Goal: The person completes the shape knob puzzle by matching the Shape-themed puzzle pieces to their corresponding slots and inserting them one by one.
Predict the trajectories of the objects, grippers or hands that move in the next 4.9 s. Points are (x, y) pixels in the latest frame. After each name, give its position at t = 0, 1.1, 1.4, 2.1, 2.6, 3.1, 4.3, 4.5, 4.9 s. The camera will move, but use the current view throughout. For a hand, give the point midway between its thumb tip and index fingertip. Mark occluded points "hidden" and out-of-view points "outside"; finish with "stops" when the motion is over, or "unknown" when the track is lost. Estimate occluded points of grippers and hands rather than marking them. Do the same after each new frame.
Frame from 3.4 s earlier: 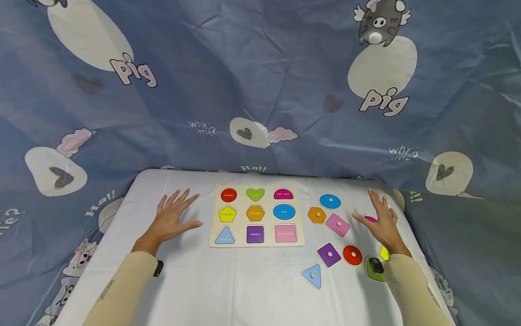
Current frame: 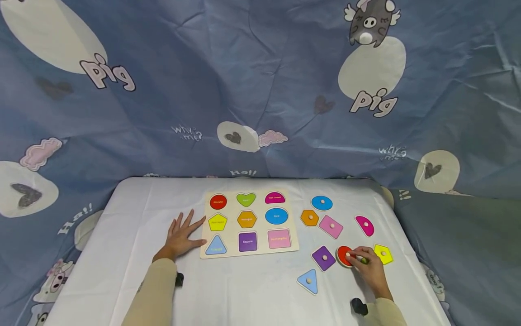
red circle puzzle piece: (346, 256) (284, 217) (269, 211) (234, 201) (220, 200) stops
right hand: (342, 254) (280, 216) (263, 209) (229, 200) (217, 199) (215, 202) (221, 200) (230, 200) (252, 198)

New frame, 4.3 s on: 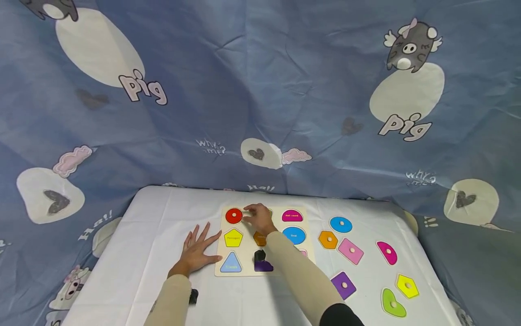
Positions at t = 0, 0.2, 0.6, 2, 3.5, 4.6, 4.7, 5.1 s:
green heart puzzle piece: (392, 303) (392, 303) (392, 303) hidden (393, 300) (390, 299) (390, 298) (375, 285)
right hand: (238, 214) (247, 214) (270, 213) (351, 244) (385, 299) (387, 298) (386, 297) (372, 284)

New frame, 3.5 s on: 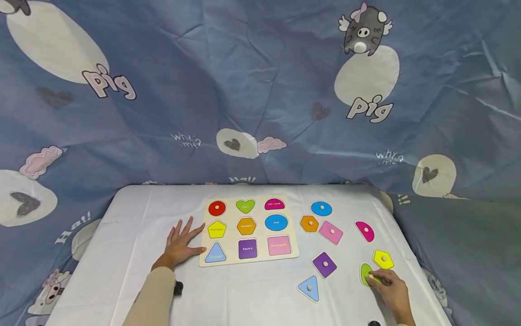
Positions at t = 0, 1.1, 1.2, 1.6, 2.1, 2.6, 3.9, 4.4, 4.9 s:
green heart puzzle piece: (369, 275) (366, 274) (365, 273) (352, 263) (331, 245) (305, 226) (259, 207) (248, 206) (243, 206)
right hand: (363, 276) (365, 274) (364, 273) (350, 263) (328, 244) (302, 225) (257, 205) (246, 205) (240, 205)

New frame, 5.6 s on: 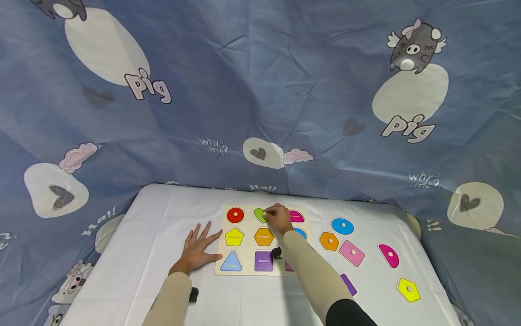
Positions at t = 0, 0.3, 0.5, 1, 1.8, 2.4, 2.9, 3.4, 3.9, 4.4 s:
right hand: (259, 213) (259, 214) (259, 214) (259, 214) (259, 215) (258, 215) (263, 216) (284, 219) (306, 223) (337, 230)

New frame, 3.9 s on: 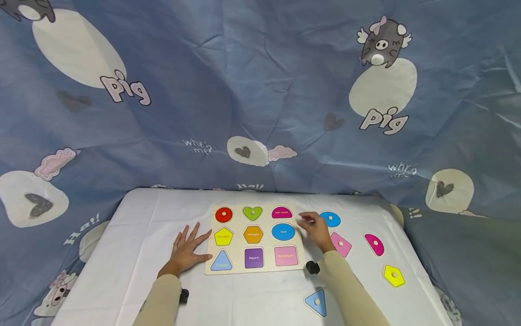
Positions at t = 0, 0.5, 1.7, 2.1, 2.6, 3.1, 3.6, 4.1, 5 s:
magenta half-circle puzzle piece: (374, 244) (374, 244) (374, 244) (374, 242) (372, 241) (365, 240) (351, 234) (336, 224) (303, 213)
right hand: (294, 218) (324, 223) (374, 243) (371, 244) (371, 243) (364, 240) (351, 234) (334, 223) (298, 212)

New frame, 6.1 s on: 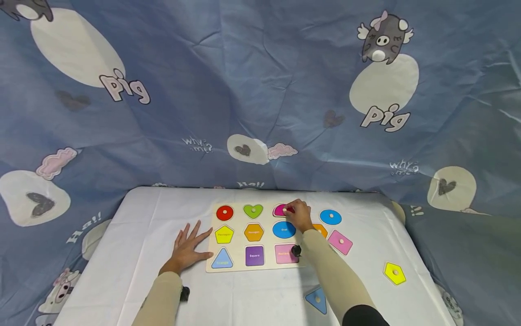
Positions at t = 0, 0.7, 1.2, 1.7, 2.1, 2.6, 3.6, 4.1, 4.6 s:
right hand: (279, 210) (277, 209) (277, 210) (279, 211) (293, 213) (321, 223) (388, 256) (394, 270) (394, 273)

